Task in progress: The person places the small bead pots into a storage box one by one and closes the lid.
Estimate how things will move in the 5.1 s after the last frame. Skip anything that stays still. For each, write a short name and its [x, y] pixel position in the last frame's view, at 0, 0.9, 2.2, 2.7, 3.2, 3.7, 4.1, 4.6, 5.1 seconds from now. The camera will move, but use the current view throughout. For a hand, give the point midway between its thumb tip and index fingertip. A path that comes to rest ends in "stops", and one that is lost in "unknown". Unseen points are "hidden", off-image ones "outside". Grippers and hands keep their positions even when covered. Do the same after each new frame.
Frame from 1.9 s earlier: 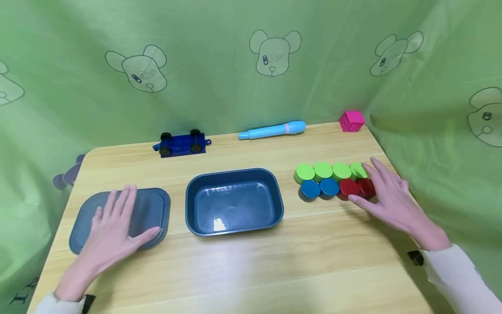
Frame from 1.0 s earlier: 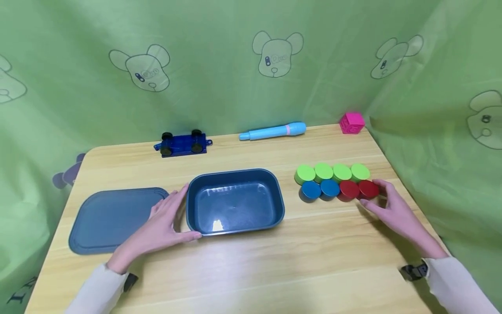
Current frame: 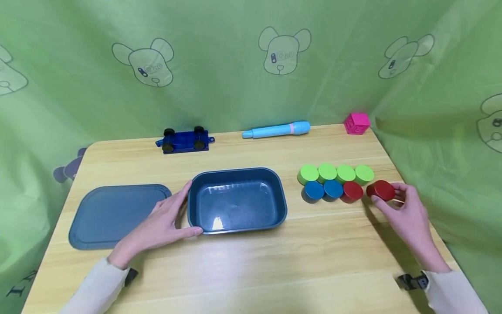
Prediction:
red-lidded bead pot: [381, 191] [320, 182] [226, 192] [215, 196] [207, 191] stops
right hand: [392, 191] [332, 182] [239, 193] [229, 195] [226, 190] [246, 182] [266, 177] [301, 177] [335, 179]

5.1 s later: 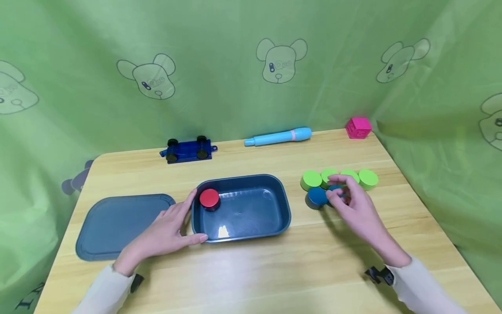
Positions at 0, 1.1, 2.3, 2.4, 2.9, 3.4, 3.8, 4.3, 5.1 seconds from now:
red-lidded bead pot: hidden [357, 196] [363, 197] [362, 195] [352, 190] [324, 182] [296, 182] [260, 186] [235, 198]
right hand: [338, 184] [364, 195] [372, 194] [372, 193] [363, 188] [335, 180] [306, 180] [271, 186] [246, 196]

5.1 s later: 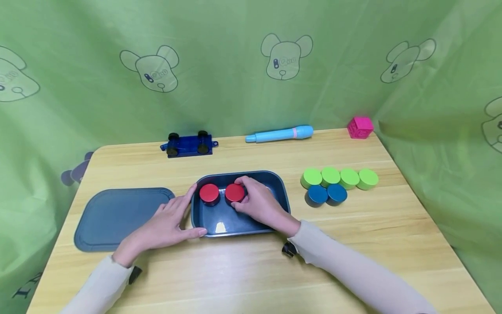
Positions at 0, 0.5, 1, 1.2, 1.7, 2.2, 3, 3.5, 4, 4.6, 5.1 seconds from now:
blue-lidded bead pot: [336, 194] [336, 194] [336, 194] [336, 194] [336, 194] [336, 194] [336, 194] [337, 194] [342, 191] [322, 185] [296, 179]
right hand: [246, 192] [246, 191] [251, 185] [256, 181] [278, 177] [314, 174] [347, 188] [345, 191] [351, 188] [332, 182] [307, 178]

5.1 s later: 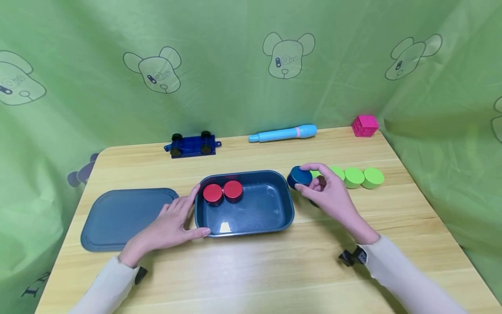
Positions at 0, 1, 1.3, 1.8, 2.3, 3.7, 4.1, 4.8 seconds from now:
blue-lidded bead pot: [300, 178] [255, 187] [252, 189] stops
blue-lidded bead pot: [320, 195] [320, 195] [320, 195] [320, 195] [320, 195] [321, 195] [320, 196] [310, 188]
right hand: [311, 177] [266, 188] [264, 191] [265, 189] [275, 187] [328, 195] [328, 193] [320, 187]

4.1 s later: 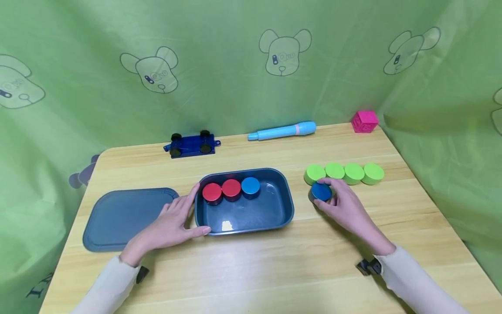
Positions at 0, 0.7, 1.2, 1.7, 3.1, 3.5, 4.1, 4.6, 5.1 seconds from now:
blue-lidded bead pot: [320, 193] [309, 184] [290, 178] [273, 182] [270, 186] stops
right hand: [328, 190] [319, 184] [301, 180] [283, 185] [288, 185] [310, 181] [351, 172] [379, 166] [382, 170]

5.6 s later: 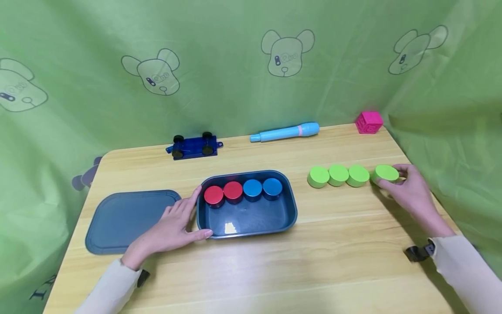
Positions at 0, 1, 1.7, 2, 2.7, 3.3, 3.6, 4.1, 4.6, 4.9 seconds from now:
green-lidded bead pot: [385, 175] [359, 168] [294, 180] [262, 197] [223, 217] [214, 217] stops
right hand: [394, 173] [368, 166] [303, 180] [273, 197] [235, 217] [234, 215] [234, 213] [249, 208] [282, 192] [308, 184]

